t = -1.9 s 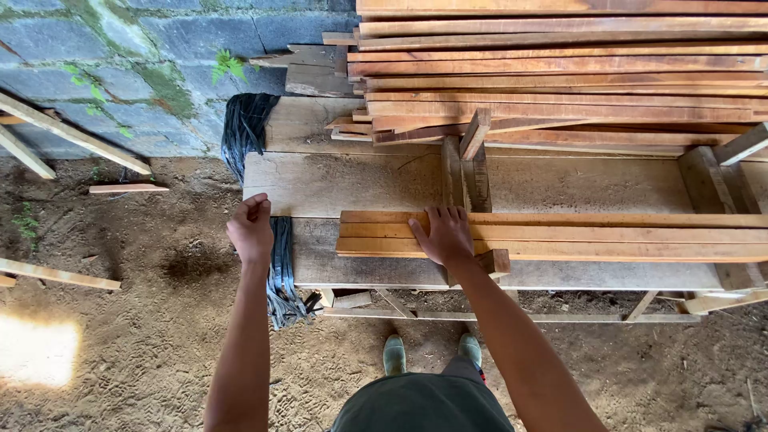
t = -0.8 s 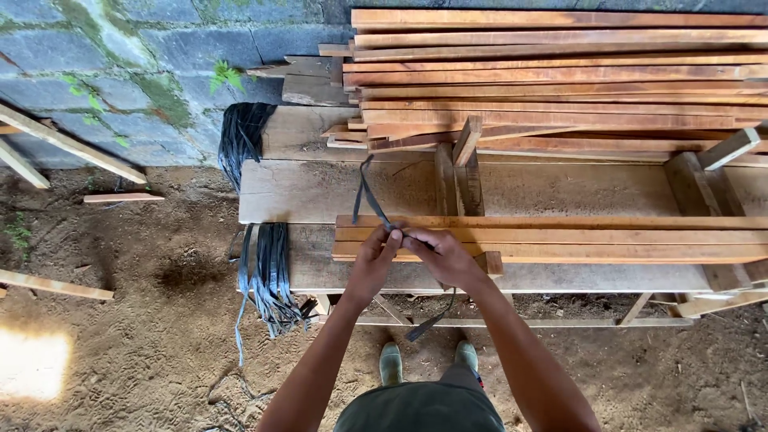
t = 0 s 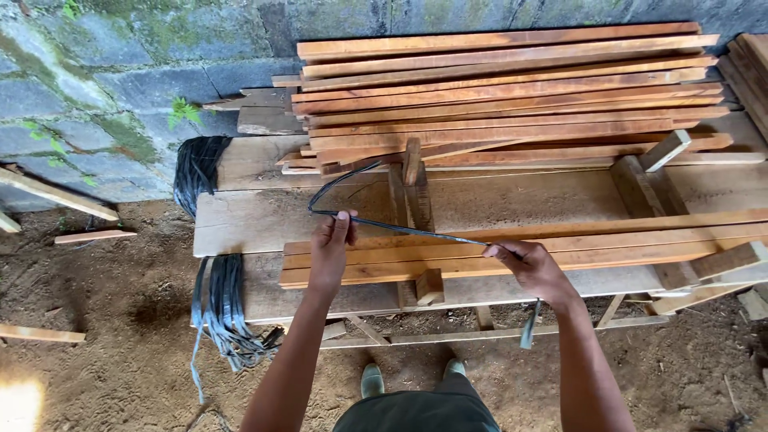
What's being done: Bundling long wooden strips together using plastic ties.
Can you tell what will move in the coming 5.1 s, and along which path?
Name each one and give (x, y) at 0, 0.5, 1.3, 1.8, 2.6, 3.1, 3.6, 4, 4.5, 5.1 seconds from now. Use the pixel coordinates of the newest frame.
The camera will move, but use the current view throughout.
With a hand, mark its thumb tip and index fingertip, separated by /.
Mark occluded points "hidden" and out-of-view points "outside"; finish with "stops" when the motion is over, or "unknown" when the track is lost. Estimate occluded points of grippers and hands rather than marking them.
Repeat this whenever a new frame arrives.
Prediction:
black plastic tie strip: (414, 232) (482, 220) (517, 199) (557, 229) (540, 232) (502, 210) (469, 246) (469, 241) (468, 234) (472, 230)
left hand: (339, 215)/(356, 217) (369, 206)/(382, 206) (487, 234)/(484, 234) (462, 220)/(466, 225) (445, 215)/(447, 221) (499, 292)/(498, 287) (480, 289)/(471, 298) (473, 281)/(472, 280) (457, 300)/(471, 282) (465, 296)/(474, 278)
right hand: (491, 249)/(495, 270) (564, 232)/(556, 232) (510, 240)/(509, 204) (501, 226)/(488, 221) (488, 219)/(479, 216) (487, 209)/(487, 209) (461, 243)/(462, 244) (467, 241)/(464, 248) (470, 229)/(471, 230) (485, 235)/(476, 237)

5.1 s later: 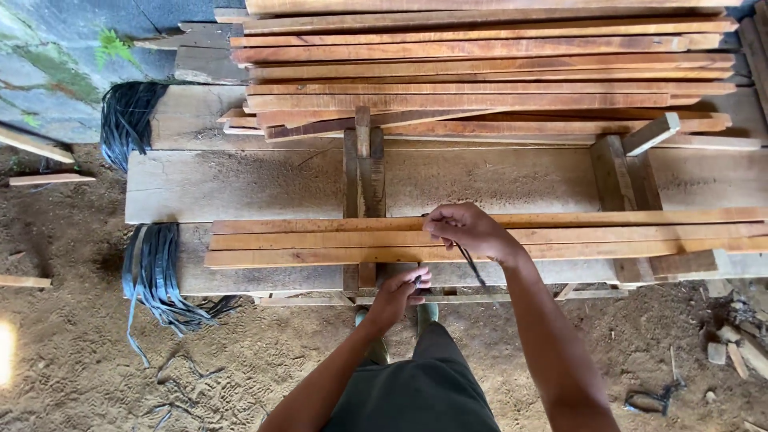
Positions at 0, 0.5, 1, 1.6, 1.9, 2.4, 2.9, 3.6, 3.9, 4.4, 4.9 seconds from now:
black plastic tie strip: (425, 218) (420, 213) (417, 229) (407, 225) (409, 226) (411, 223) (410, 222) (414, 222) (415, 218) (423, 216) (421, 214)
left hand: (413, 285)/(426, 266) (419, 280)/(426, 256) (414, 232)/(419, 221) (407, 211)/(408, 213) (411, 211)/(404, 209) (418, 204)/(410, 203) (419, 205)/(414, 205) (416, 195)/(413, 222) (409, 195)/(419, 217) (419, 209)/(419, 210) (417, 206)/(417, 215)
right hand: (432, 227)/(425, 228) (437, 213)/(428, 206) (422, 208)/(419, 214) (428, 189)/(417, 179) (437, 183)/(419, 187) (447, 187)/(444, 186) (420, 195)/(416, 200) (434, 210)/(431, 207) (433, 209)/(421, 202) (436, 189)/(438, 195) (426, 192)/(428, 199)

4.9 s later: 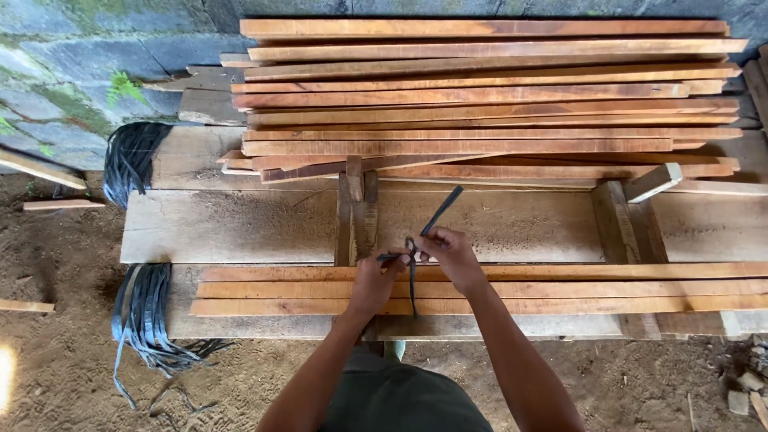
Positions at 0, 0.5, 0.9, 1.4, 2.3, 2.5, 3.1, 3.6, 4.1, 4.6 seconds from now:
left hand: (407, 255)/(408, 263) (400, 249)/(402, 249) (392, 243)/(393, 249) (390, 246)/(395, 243) (387, 244)/(395, 236) (389, 244)/(395, 242) (379, 244)/(390, 249) (391, 245)/(397, 251) (383, 243)/(392, 246) (385, 251)/(392, 255)
right hand: (417, 240)/(419, 246) (413, 239)/(415, 243) (406, 250)/(406, 248) (413, 233)/(415, 237) (406, 240)/(404, 234) (410, 236)/(410, 239) (411, 233)/(415, 242) (404, 221)/(411, 231) (403, 257)/(409, 258) (401, 236)/(408, 239)

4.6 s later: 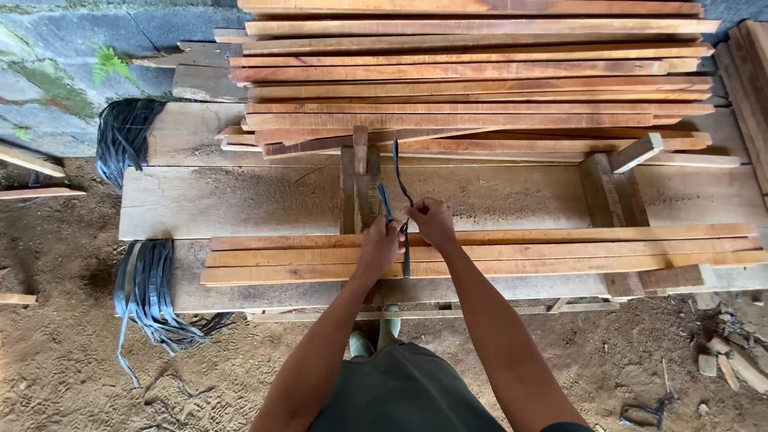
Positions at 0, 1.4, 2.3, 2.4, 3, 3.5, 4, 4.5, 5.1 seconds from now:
black plastic tie strip: (406, 240) (404, 245) (404, 244) (404, 246) (400, 247) (398, 247) (399, 259) stops
left hand: (393, 223)/(399, 227) (381, 236)/(395, 242) (387, 221)/(394, 239) (392, 234)/(395, 252) (390, 247)/(401, 264) (393, 244)/(401, 260) (385, 249)/(393, 268) (382, 238)/(395, 257) (380, 240)/(383, 252)
right hand: (405, 211)/(412, 214) (411, 206)/(413, 210) (404, 188)/(410, 195) (399, 186)/(408, 192) (387, 194)/(398, 199) (384, 195)/(391, 211) (393, 198)/(399, 212) (382, 199)/(391, 213) (400, 194)/(398, 209)

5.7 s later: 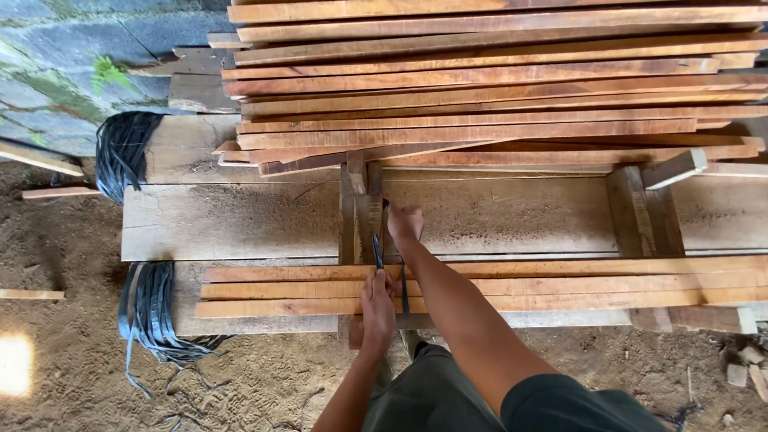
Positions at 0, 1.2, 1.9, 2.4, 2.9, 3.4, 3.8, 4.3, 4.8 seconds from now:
left hand: (378, 269)/(387, 287) (377, 275)/(394, 290) (386, 272)/(391, 292) (375, 266)/(380, 285) (375, 266)/(386, 286) (379, 269)/(392, 287) (390, 265)/(401, 284) (386, 241)/(386, 260) (381, 236)/(381, 240)
right hand: (392, 206)/(395, 221) (404, 223)/(405, 235) (393, 213)/(403, 223) (394, 214)/(402, 221) (383, 210)/(390, 221) (391, 215)/(396, 224) (397, 215)/(404, 226) (412, 209)/(409, 223) (407, 266)/(410, 274)

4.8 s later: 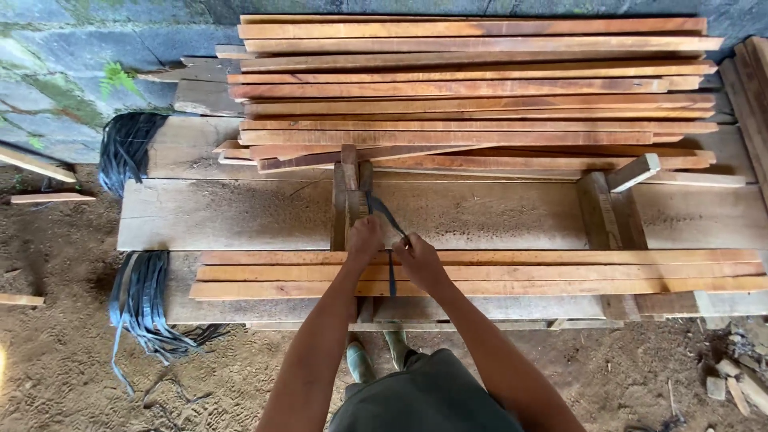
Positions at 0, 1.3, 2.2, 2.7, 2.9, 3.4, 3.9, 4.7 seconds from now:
left hand: (372, 226)/(372, 230) (377, 239)/(373, 241) (378, 236)/(380, 243) (389, 235)/(388, 245) (386, 241)/(382, 234) (385, 251)/(377, 251) (390, 244)/(382, 248) (383, 242)/(383, 242)
right hand: (397, 243)/(399, 252) (387, 260)/(382, 249) (402, 248)/(390, 237) (403, 237)/(387, 235) (394, 233)/(386, 224) (369, 224)/(359, 205) (392, 254)/(391, 226) (385, 251)/(382, 242)

